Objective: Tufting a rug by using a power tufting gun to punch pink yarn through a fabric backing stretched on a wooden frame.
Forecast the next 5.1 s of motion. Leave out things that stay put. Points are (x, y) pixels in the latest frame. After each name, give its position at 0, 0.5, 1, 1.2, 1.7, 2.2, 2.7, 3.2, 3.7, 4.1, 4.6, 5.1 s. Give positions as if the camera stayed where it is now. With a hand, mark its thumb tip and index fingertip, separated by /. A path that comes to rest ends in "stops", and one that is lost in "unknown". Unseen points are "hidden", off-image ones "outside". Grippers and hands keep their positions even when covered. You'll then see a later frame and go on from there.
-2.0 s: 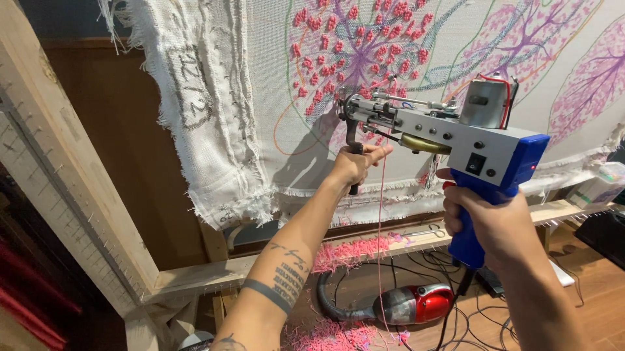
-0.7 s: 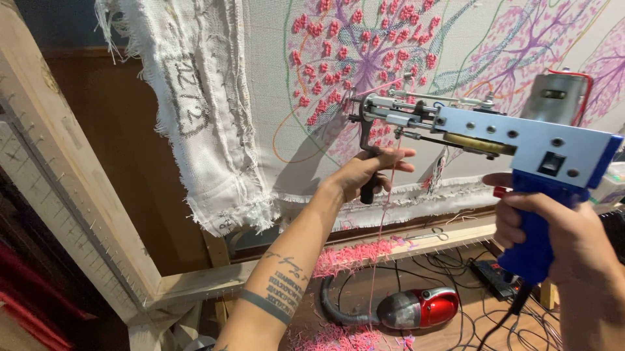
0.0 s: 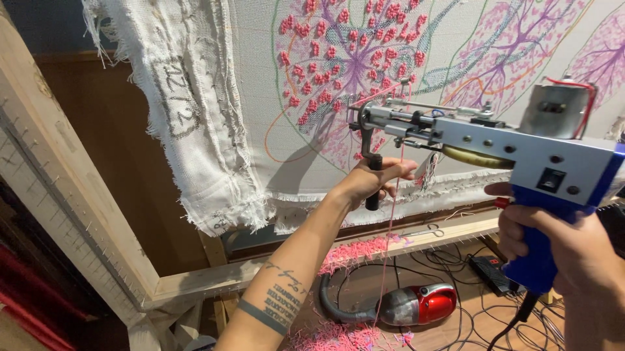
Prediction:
blue and silver tufting gun: (503, 151) (476, 145) (440, 148) (443, 140) (467, 132) (531, 143) (492, 146) (455, 142) (442, 132) (458, 124) (521, 139) (496, 143)
long pink yarn strand: (393, 214) (382, 214) (369, 209) (362, 210) (396, 211) (400, 215) (391, 216) (384, 212) (373, 209) (358, 199) (386, 214) (390, 217)
left hand: (409, 167)/(414, 167) (401, 161)/(402, 163) (384, 145)/(382, 146) (384, 144)/(382, 150) (390, 148)/(393, 144) (421, 155)/(414, 145) (408, 162)/(406, 153) (397, 152)/(393, 146) (387, 139)/(383, 140) (385, 142)/(389, 130) (406, 154)/(413, 158) (407, 170)/(406, 176)
right hand: (513, 212)/(492, 190) (483, 206)/(473, 187) (441, 201)/(444, 190) (440, 194)/(439, 180) (473, 191)/(466, 173) (537, 215)/(514, 184) (504, 213)/(488, 189) (466, 198)/(463, 179) (448, 182)/(446, 171) (464, 185)/(462, 166) (529, 208)/(511, 179) (507, 207)/(505, 197)

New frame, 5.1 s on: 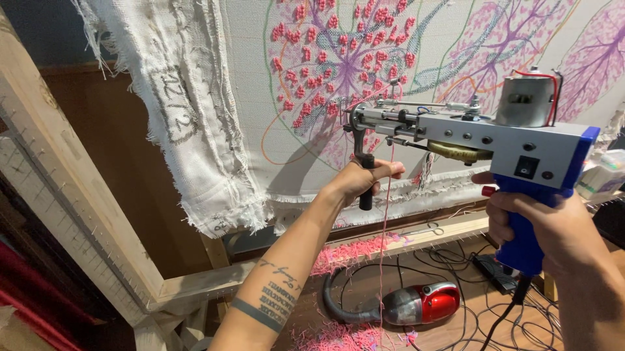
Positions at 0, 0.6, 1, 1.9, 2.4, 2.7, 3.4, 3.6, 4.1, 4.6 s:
blue and silver tufting gun: (484, 139) (449, 134) (432, 135) (500, 147) (468, 148) (449, 140) (429, 139) (444, 138) (522, 151) (545, 146)
long pink yarn strand: (386, 214) (380, 213) (372, 214) (381, 218) (378, 221) (375, 216) (372, 208) (381, 207) (403, 206) (452, 192)
left hand: (400, 168)/(400, 174) (387, 155)/(385, 154) (379, 146)/(376, 149) (404, 160)/(410, 159) (397, 171)/(397, 170) (389, 158)/(389, 157) (376, 147)/(376, 145) (380, 149)/(380, 140) (420, 153)/(422, 154) (344, 116)/(343, 107)
right hand: (495, 200)/(494, 191) (456, 190)/(452, 173) (431, 189)/(428, 178) (498, 211)/(483, 189) (477, 209)/(463, 195) (453, 200)/(445, 184) (427, 191)/(419, 180) (446, 193)/(441, 178) (529, 213)/(503, 184) (536, 203)/(512, 177)

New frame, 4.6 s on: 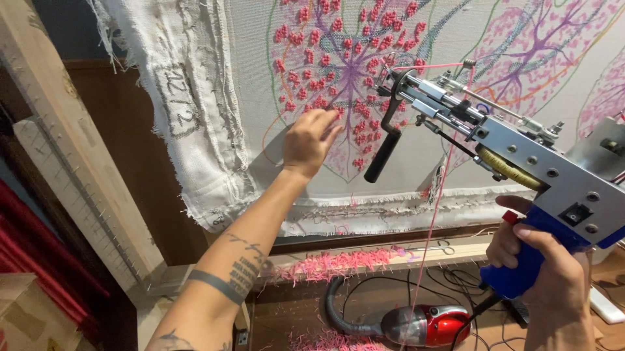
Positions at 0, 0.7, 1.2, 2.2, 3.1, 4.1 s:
long pink yarn strand: (434, 210) (439, 212) (437, 211) (436, 215) (432, 219) (435, 222)
left hand: (336, 125)/(336, 115) (347, 130)/(329, 130) (349, 131)/(334, 126) (329, 125)/(328, 110) (316, 110)/(321, 109) (327, 131)/(326, 131)

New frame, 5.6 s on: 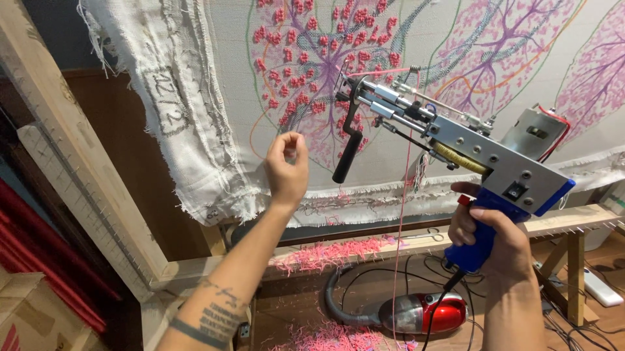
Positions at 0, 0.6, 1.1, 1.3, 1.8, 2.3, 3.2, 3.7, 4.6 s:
blue and silver tufting gun: (486, 161) (402, 173) (328, 169) (322, 183) (313, 188) (307, 180) (307, 176) (304, 172) (312, 172)
long pink yarn strand: (402, 207) (345, 232) (285, 229) (282, 227) (281, 225) (277, 222) stops
left hand: (302, 139)/(304, 140) (313, 173)/(320, 178) (246, 175)/(245, 187) (241, 180)/(240, 196) (241, 179)/(238, 195) (238, 180)/(237, 197) (239, 186)/(239, 197) (236, 181)/(236, 194) (243, 183)/(240, 195)
right hand: (473, 212)/(451, 186) (414, 214)/(390, 201) (345, 103)/(343, 99) (312, 119)/(311, 111) (302, 109)/(301, 107) (291, 113)/(291, 105) (297, 114)/(299, 109) (266, 116)/(269, 120) (294, 125)/(292, 123)

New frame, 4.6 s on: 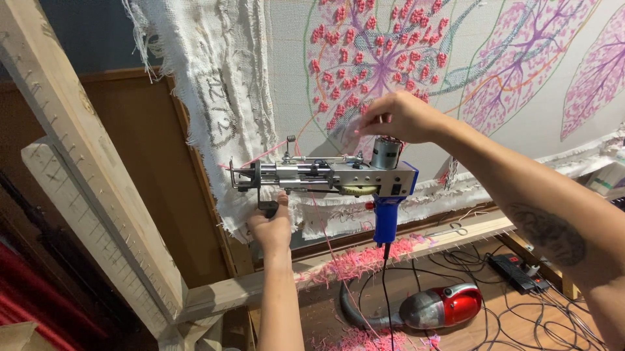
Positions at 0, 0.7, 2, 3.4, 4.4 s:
blue and silver tufting gun: (365, 179) (393, 162) (508, 181) (510, 182) (537, 167)
long pink yarn strand: (325, 234) (339, 233) (418, 231) (421, 235) (446, 223)
left hand: (288, 195)/(282, 208) (310, 188)/(306, 211) (425, 203)/(424, 200) (428, 204)/(422, 203) (427, 193)/(420, 190)
right hand: (365, 131)/(360, 129) (469, 128)/(416, 154) (547, 205)/(504, 201) (523, 222)/(499, 215) (553, 212)/(533, 202)

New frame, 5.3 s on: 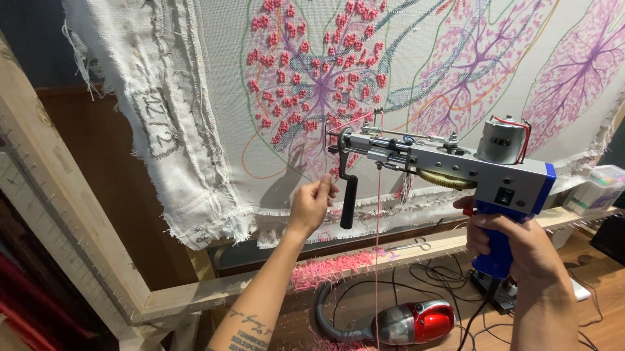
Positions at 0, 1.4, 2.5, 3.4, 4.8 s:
blue and silver tufting gun: (469, 172) (410, 160) (341, 202) (372, 163) (453, 176)
long pink yarn strand: (378, 229) (358, 225) (398, 91) (305, 245) (354, 228)
left hand: (329, 178)/(338, 196) (316, 187)/(325, 193) (260, 220)/(271, 219) (289, 207)/(298, 209) (341, 209)/(340, 204)
right hand: (481, 221)/(464, 206) (396, 267)/(408, 271) outside (463, 182)/(395, 180) (461, 222)/(451, 214)

